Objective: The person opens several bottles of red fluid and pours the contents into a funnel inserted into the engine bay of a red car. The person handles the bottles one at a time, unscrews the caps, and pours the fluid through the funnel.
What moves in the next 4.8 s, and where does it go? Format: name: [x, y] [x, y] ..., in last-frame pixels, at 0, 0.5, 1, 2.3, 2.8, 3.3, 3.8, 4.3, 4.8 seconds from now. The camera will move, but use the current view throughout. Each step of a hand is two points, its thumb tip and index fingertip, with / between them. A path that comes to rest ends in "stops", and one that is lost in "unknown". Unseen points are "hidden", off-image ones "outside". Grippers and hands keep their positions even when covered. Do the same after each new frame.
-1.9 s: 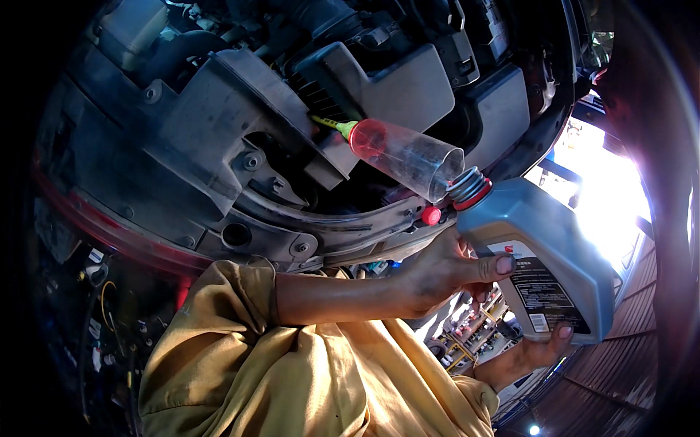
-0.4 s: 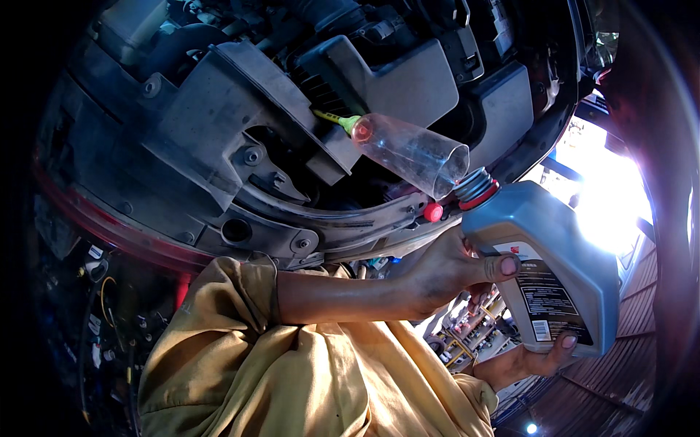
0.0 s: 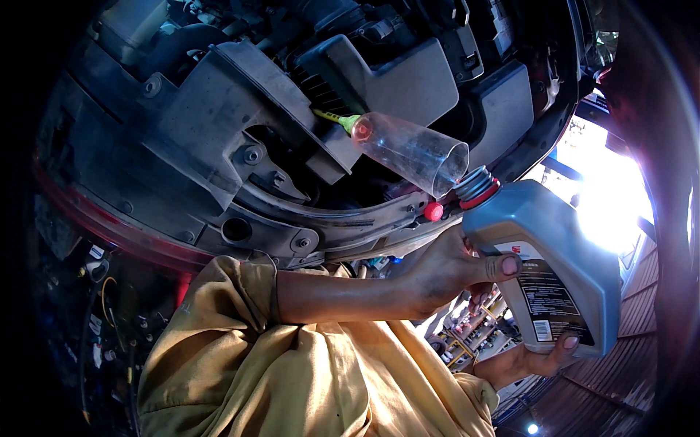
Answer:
grey plastic fluid bottle: [545, 265] [541, 265] [537, 266] [401, 223] [353, 284] [391, 331] [347, 329] [370, 326] [399, 326]
red screw cap: [433, 211] [433, 211] [433, 211] [433, 211] [422, 193] [490, 326] [398, 381] [367, 336] [394, 342]
left hand: [523, 267]/[515, 253] [522, 266]/[516, 251] [519, 268]/[516, 252] [419, 295]/[416, 226] [349, 326]/[352, 253] [390, 360]/[427, 328] [341, 355]/[377, 337] [353, 334]/[381, 321] [384, 324]/[397, 320]

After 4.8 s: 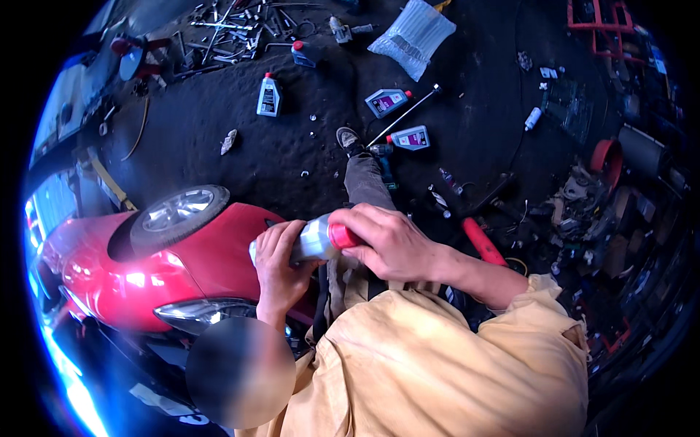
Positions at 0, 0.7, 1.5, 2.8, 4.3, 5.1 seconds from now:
grey plastic fluid bottle: [303, 241] [302, 163] [354, 85] [343, 72] hidden hidden
red screw cap: [345, 235] [356, 162] [368, 93] hidden hidden hidden
grey plastic fluid bottle: [304, 56] [304, 56] [304, 56] hidden [303, 306] [294, 324]
red screw cap: [297, 46] [297, 46] [297, 46] hidden outside [262, 429]
left hand: [319, 258]/[300, 224] [319, 192]/[319, 149] [282, 134]/[279, 132] [273, 178]/[275, 179] [253, 363]/[215, 339] [291, 403]/[260, 398]
right hand: [338, 250]/[334, 212] [348, 174]/[360, 153] [361, 90]/[373, 96] [297, 65]/[299, 60] [253, 429]/[248, 432] [272, 421]/[259, 424]

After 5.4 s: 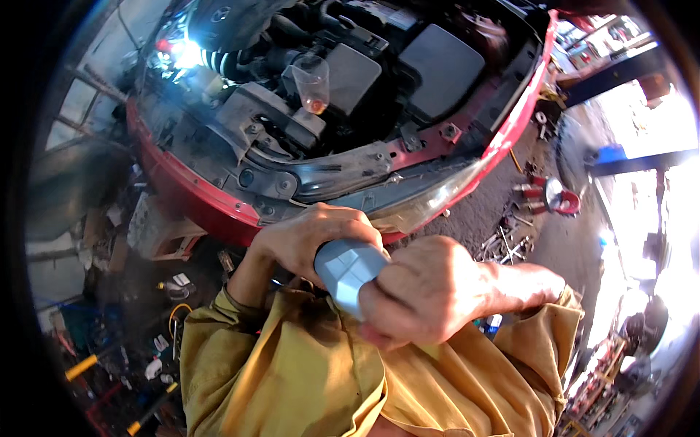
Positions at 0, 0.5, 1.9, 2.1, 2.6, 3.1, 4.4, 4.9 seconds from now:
grey plastic fluid bottle: [350, 273] [361, 242] [318, 219] [324, 228] [338, 229] [359, 215] [354, 216] [366, 218]
red screw cap: [375, 326] [368, 256] [424, 164] [421, 155] stops
white bottle seal: hidden hidden [334, 203] [332, 199] [333, 175] hidden hidden [330, 168]
left hand: [338, 297]/[382, 244] [309, 267]/[324, 203] [306, 202]/[315, 152] [300, 203]/[313, 148] [307, 209]/[326, 139] [335, 197]/[347, 142] [330, 202]/[343, 143] [335, 203]/[343, 148]
right hand: [375, 310]/[386, 293] [347, 273]/[366, 233] [418, 169]/[435, 153] [418, 159]/[434, 140] [331, 167]/[334, 143] [347, 173]/[347, 158] [343, 176]/[345, 167] [344, 166]/[347, 170]

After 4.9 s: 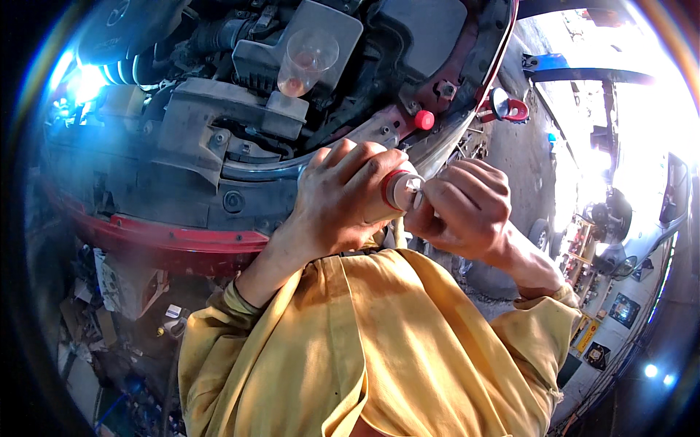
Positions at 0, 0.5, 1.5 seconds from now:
white bottle seal: [409, 190] [415, 223] [414, 189]
right hand: [428, 187]/[437, 193] [422, 216]/[429, 216] [419, 176]/[423, 184]

